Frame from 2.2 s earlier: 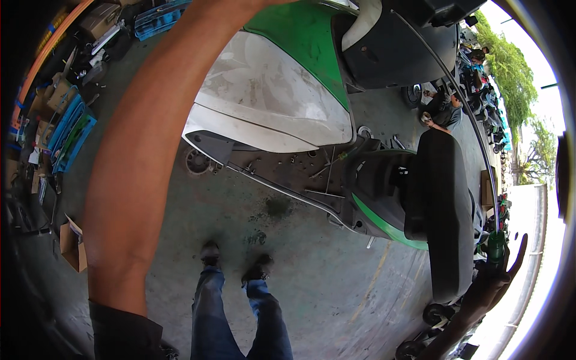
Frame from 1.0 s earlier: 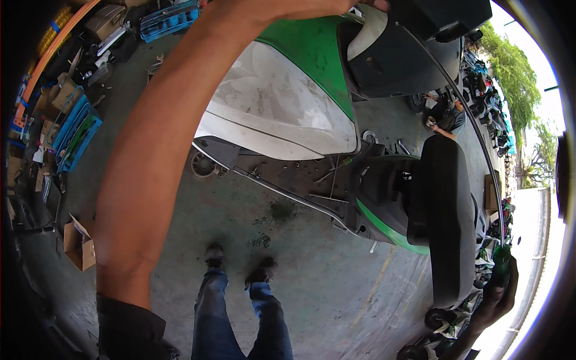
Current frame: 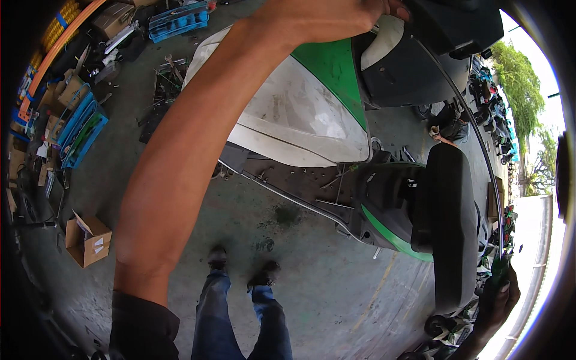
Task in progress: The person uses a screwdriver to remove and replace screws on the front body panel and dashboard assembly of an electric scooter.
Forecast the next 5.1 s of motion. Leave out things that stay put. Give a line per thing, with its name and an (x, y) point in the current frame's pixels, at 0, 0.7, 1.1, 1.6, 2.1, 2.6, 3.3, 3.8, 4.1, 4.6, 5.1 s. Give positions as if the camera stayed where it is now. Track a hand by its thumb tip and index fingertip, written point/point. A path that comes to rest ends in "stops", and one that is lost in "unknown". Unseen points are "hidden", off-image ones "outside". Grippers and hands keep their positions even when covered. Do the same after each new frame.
long green-handled screwdriver: (491, 171) (479, 185) (395, 253) (324, 251) (336, 253) (338, 231) (320, 227) (326, 224) (327, 224) (334, 239) (379, 193)
small metal screw: hidden hidden hidden hidden hidden (295, 156) (355, 150) (358, 146) (355, 148) (381, 148) (423, 89)
left hand: outside outside outside (293, 182)/(287, 176) (293, 160)/(290, 155) (299, 159)/(294, 155) (353, 143)/(355, 145) (358, 138)/(357, 144) (355, 140)/(356, 146) (384, 138)/(379, 142) (419, 92)/(422, 95)
right hand: (509, 285)/(505, 261) (487, 298)/(499, 271) (411, 331)/(428, 314) (325, 289)/(322, 287) (340, 277)/(338, 276) (344, 265)/(338, 267) (352, 273)/(340, 272) (356, 273)/(358, 268) (357, 272)/(358, 262) (370, 291)/(370, 282) (419, 273)/(409, 262)

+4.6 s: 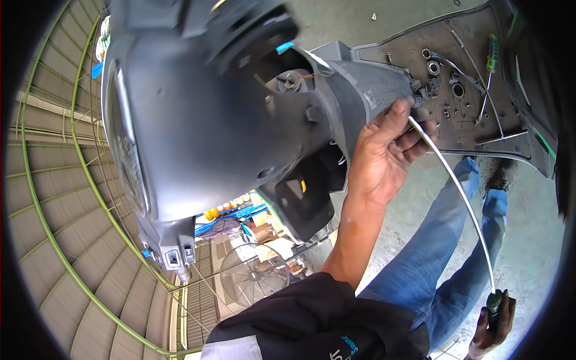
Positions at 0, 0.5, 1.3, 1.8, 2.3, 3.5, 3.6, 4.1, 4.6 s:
long green-handled screwdriver: (474, 220) (414, 218) (416, 325) (451, 313) (487, 240) (499, 213) (509, 208) (500, 215) (493, 244)
small metal screw: (409, 116) (251, 55) hidden hidden hidden hidden hidden hidden hidden
left hand: (391, 104)/(406, 102) (258, 74)/(267, 50) (283, 45)/(296, 33) (308, 23)/(315, 23) (330, 15)/(326, 14) (332, 17)/(328, 14) (346, 13)/(340, 12) (331, 21)/(328, 22) (323, 30)/(323, 36)
right hand: (488, 310)/(506, 291) (418, 359)/(467, 329) unknown

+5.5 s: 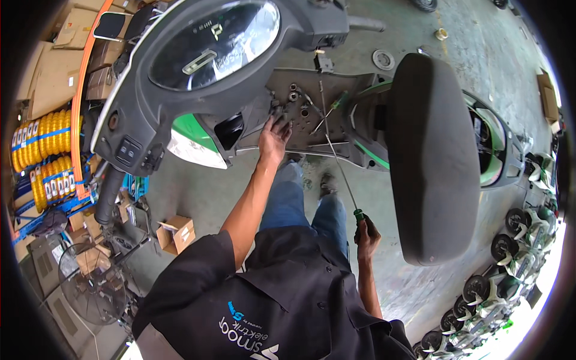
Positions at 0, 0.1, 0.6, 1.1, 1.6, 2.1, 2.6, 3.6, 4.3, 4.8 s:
long green-handled screwdriver: (347, 184) (346, 184) (338, 146) (337, 113) (330, 112) (331, 114) (329, 112) (287, 147) (274, 151) (257, 148)
small metal screw: hidden hidden hidden hidden hidden hidden (295, 121) (241, 154) (225, 152) (206, 148)
left hand: (270, 117)/(275, 109) (272, 139)/(276, 134) (285, 131)/(283, 126) (288, 129)/(291, 124) (292, 126)/(293, 121) (284, 123)/(284, 117) (292, 123)/(290, 120) (238, 157)/(238, 153) (223, 154)/(224, 150) (212, 150)/(206, 151)
right hand: (363, 218)/(360, 214) (360, 216)/(357, 212) (356, 184)/(357, 179) (348, 152)/(357, 144) (348, 144)/(353, 135) (348, 144)/(351, 136) (347, 145)/(352, 137) (325, 158)/(325, 147) (309, 161)/(306, 155) (290, 155)/(287, 146)

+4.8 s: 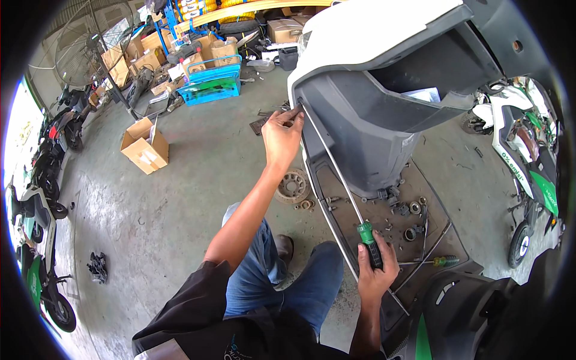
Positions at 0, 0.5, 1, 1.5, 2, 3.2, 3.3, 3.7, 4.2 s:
long green-handled screwdriver: (345, 184) (340, 176) (348, 179) (350, 182) (349, 184) (363, 186) (354, 179) (348, 186) (351, 194)
small metal screw: (301, 105) (302, 99) (303, 99) (302, 99) (298, 101) (301, 101) (294, 93) (297, 99) (293, 93)
left hand: (301, 116)/(295, 109) (306, 136)/(306, 131) (352, 175)/(358, 171) (350, 168)/(353, 166) (344, 163)/(349, 161) (390, 245)/(391, 240) (387, 245)/(388, 241) (349, 209)/(350, 208) (298, 172)/(300, 171)
right hand: (362, 247)/(377, 232) (362, 237)/(378, 222) (382, 243)/(386, 230) (364, 243)/(383, 222) (382, 228)/(365, 231) (389, 215)/(375, 223) (373, 225)/(384, 209) (367, 231)/(371, 217) (368, 227)/(355, 224)

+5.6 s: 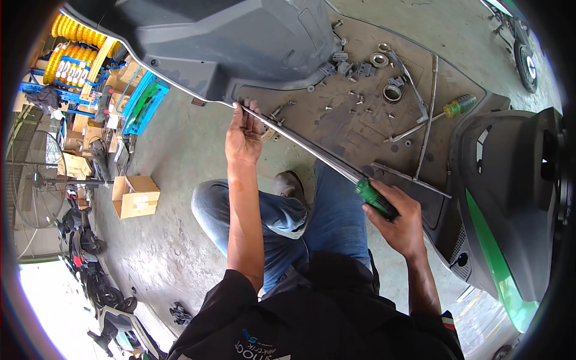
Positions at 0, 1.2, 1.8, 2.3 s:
long green-handled screwdriver: (324, 156) (319, 144) (328, 124) (335, 101)
left hand: (234, 106)/(243, 102) (242, 89)/(248, 85) (262, 84)/(256, 86) (265, 87)/(249, 86)
right hand: (368, 208)/(375, 179) (358, 179)/(354, 154) (389, 159)/(402, 134) (403, 146)/(412, 125)

